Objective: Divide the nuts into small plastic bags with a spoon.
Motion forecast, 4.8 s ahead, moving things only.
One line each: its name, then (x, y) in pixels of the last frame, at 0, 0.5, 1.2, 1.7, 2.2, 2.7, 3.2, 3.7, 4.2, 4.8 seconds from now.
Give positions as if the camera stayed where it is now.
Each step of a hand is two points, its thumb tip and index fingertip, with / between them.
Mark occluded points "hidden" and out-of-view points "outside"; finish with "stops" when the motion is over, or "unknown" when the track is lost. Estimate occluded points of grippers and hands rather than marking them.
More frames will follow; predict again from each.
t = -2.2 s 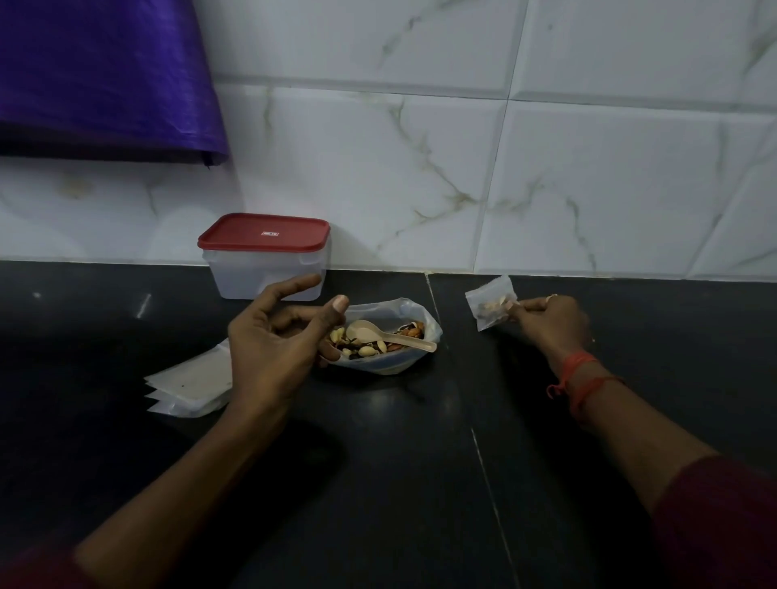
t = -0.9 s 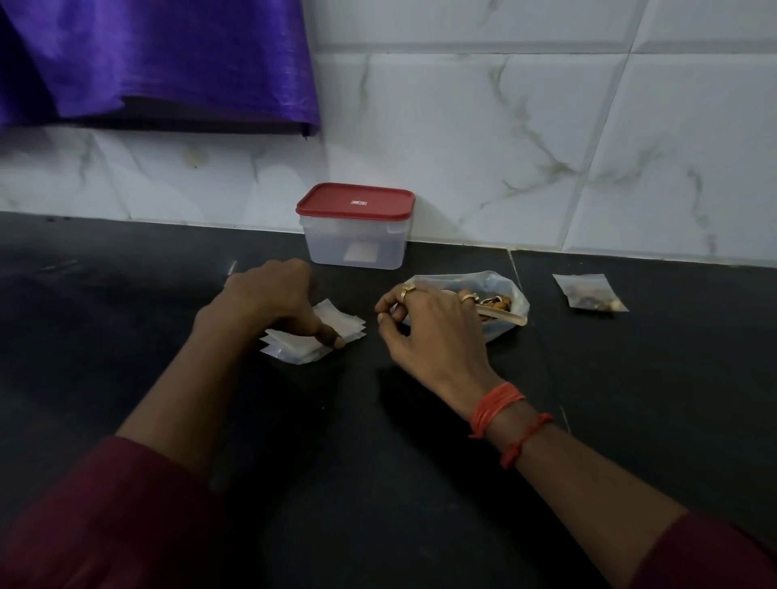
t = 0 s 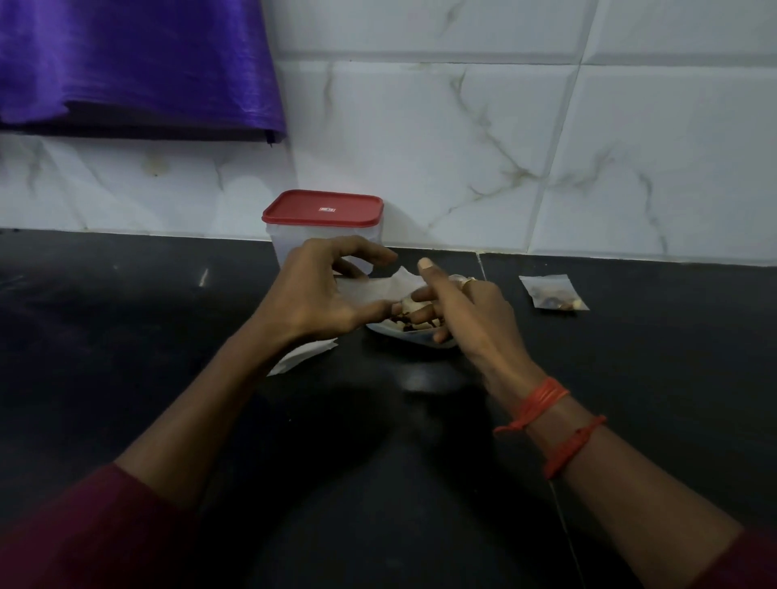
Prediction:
small clear zip bag: (379, 289) (416, 311) (417, 293) (421, 297) (414, 288) (413, 290) (415, 292) (419, 301) stops
left hand: (403, 306)/(396, 254) (418, 289)/(426, 276) (420, 289)/(420, 296) (425, 287)/(428, 297) (422, 285)/(414, 288) (418, 287)/(419, 297) (420, 285)/(429, 302) (425, 288)/(421, 297) (419, 294)/(418, 298) (419, 312)/(414, 291)
right hand: (424, 260)/(409, 306) (436, 291)/(438, 285) (411, 316)/(425, 289) (432, 302)/(425, 296) (423, 309)/(425, 289) (415, 314)/(424, 291) (416, 312)/(424, 296) (429, 304)/(425, 293) (427, 311)/(422, 294) (430, 318)/(440, 303)

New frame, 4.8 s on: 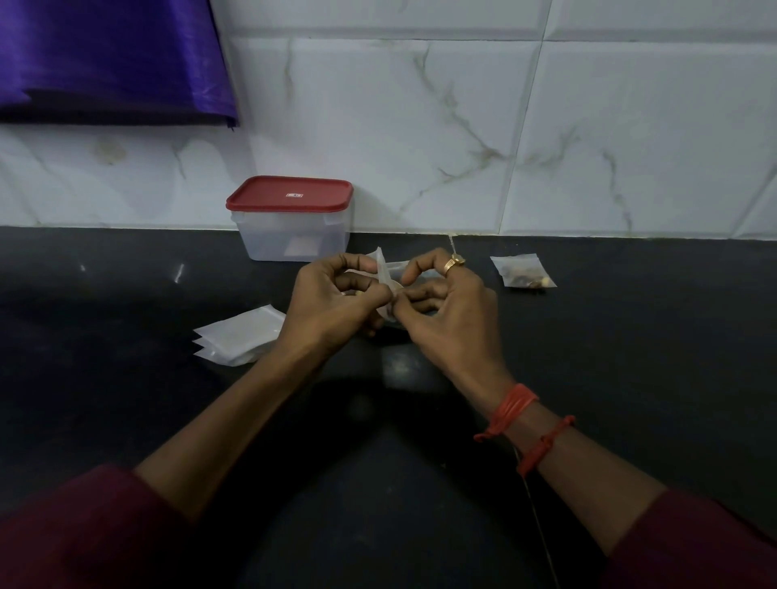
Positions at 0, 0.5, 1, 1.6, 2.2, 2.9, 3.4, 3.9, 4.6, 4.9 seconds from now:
small clear zip bag: (385, 283) (376, 278) (383, 292) (384, 307) (366, 288) (344, 280) (349, 288) (349, 290) stops
small wooden spoon: hidden hidden hidden hidden (426, 296) (404, 283) (432, 283) (426, 283) (423, 285) (431, 286)
left hand: (386, 294)/(380, 273) (393, 302)/(365, 276) (396, 329)/(399, 256) (415, 347)/(413, 271) (399, 320)/(384, 252) (371, 298)/(345, 241) (372, 309)/(351, 252) (373, 308)/(354, 254) stops
right hand: (396, 300)/(405, 284) (404, 296)/(393, 284) (397, 305)/(390, 272) (411, 306)/(402, 319) (444, 271)/(426, 260) (412, 281)/(413, 266) (452, 260)/(440, 266) (433, 274)/(433, 267) (439, 269)/(433, 273) (448, 264)/(441, 277)

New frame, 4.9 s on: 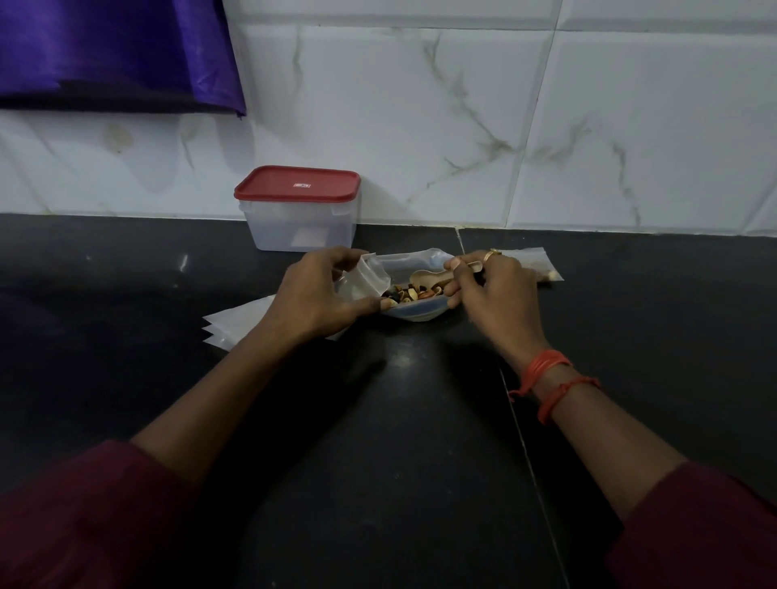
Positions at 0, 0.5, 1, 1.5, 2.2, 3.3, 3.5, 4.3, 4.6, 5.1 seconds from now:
small clear zip bag: (362, 282) (363, 281) (363, 285) (361, 281) (360, 280) (357, 263) (335, 270) (335, 280) stops
small wooden spoon: (438, 277) (432, 282) (423, 286) (437, 281) (433, 271) (397, 252) (426, 225) (410, 276) (410, 277) (404, 281)
left hand: (383, 300)/(367, 247) (389, 303)/(366, 246) (391, 309)/(365, 248) (394, 309)/(362, 246) (390, 302)/(357, 242) (388, 281)/(355, 228) (363, 252)/(322, 210) (358, 292)/(340, 240) (357, 299)/(345, 249) (363, 296)/(353, 249)
right hand: (456, 255)/(449, 268) (457, 267)/(444, 272) (441, 273)/(427, 279) (461, 270)/(449, 273) (464, 259)/(450, 262) (416, 255)/(402, 244) (456, 226)/(441, 213) (425, 267)/(412, 266) (426, 261)/(423, 284) (416, 269)/(405, 269)

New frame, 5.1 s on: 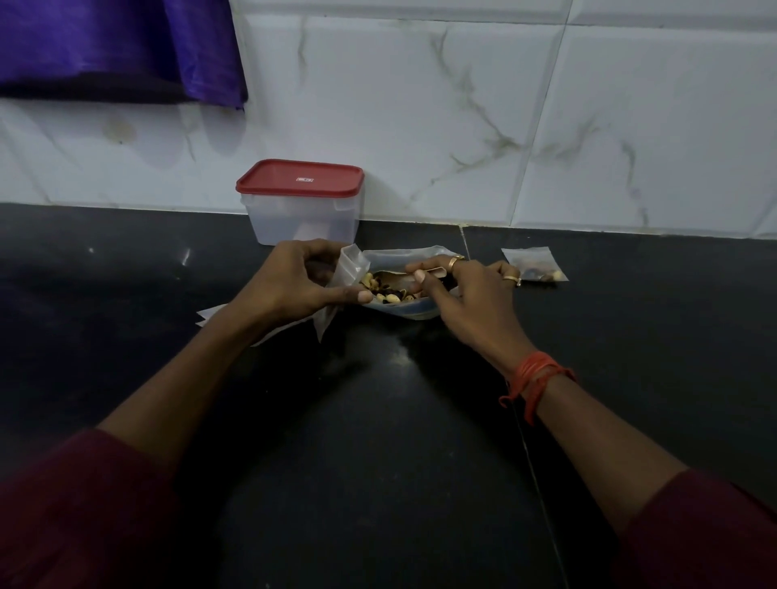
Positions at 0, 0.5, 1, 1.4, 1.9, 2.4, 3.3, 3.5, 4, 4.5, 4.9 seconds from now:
small wooden spoon: (407, 278) (418, 275) (413, 279) (407, 283) (404, 286) (406, 284) (391, 262) (393, 263) (447, 263) (425, 266) (410, 297)
left hand: (364, 293)/(355, 244) (366, 293)/(361, 247) (367, 300)/(365, 252) (359, 302)/(360, 259) (359, 299)/(360, 255) (355, 299)/(359, 256) (370, 290)/(360, 243) (369, 289)/(360, 240) (357, 297)/(358, 248) stops
right hand: (419, 267)/(407, 266) (432, 262)/(422, 270) (430, 268)/(417, 269) (424, 273)/(413, 274) (418, 274)/(408, 277) (432, 282)/(415, 281) (406, 267)/(395, 257) (409, 269)/(397, 259) (463, 244)/(454, 250) (441, 251)/(433, 251) (413, 287)/(412, 284)

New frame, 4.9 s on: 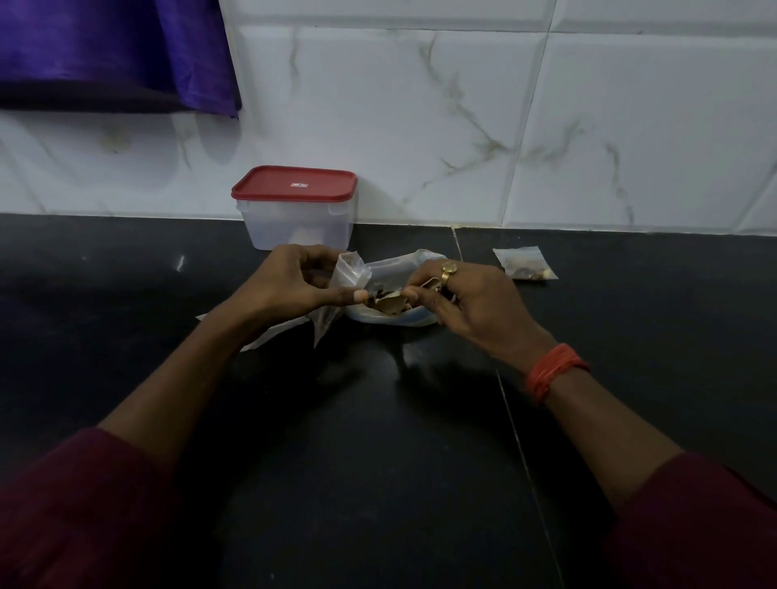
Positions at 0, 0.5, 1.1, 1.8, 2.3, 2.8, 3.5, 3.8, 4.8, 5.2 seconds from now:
small wooden spoon: (404, 298) (431, 269) (425, 279) (414, 286) (419, 257) (388, 261) (401, 266) (398, 275) stops
right hand: (407, 287)/(406, 284) (452, 248)/(440, 252) (451, 247)/(434, 264) (448, 268)/(429, 277) (463, 246)/(441, 251) (411, 254)/(391, 252) (418, 260)/(409, 259) (415, 271)/(402, 268) (403, 292)/(393, 281) (405, 289)/(393, 272)

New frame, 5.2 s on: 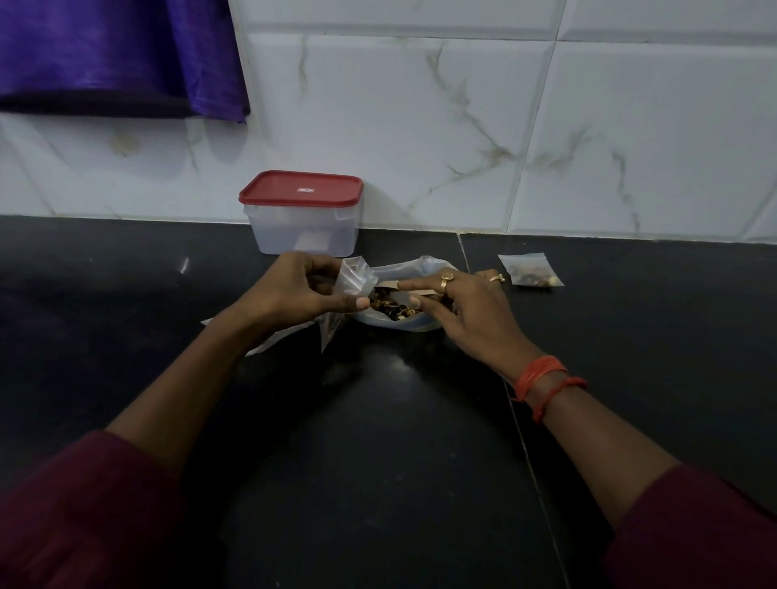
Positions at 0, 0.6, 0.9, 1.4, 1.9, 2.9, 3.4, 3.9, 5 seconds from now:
small clear zip bag: (346, 289) (347, 290) (347, 291) (347, 292) (346, 289) (347, 284) (360, 282) (382, 303) (399, 310)
small wooden spoon: (406, 288) (422, 284) (417, 290) (409, 293) (409, 289) (427, 266) (439, 291) (439, 291) hidden
left hand: (362, 302)/(362, 273) (362, 300)/(362, 270) (363, 303)/(364, 270) (364, 305)/(363, 272) (366, 299)/(363, 269) (371, 291)/(356, 268) (390, 295)/(376, 247) (376, 282)/(375, 262) (393, 281)/(393, 274)
right hand: (411, 295)/(399, 278) (438, 266)/(429, 278) (444, 267)/(429, 278) (427, 276)/(414, 280) (440, 274)/(424, 282) (452, 252)/(438, 252) (399, 277)/(394, 257) (420, 284)/(416, 272) (399, 284)/(405, 278)

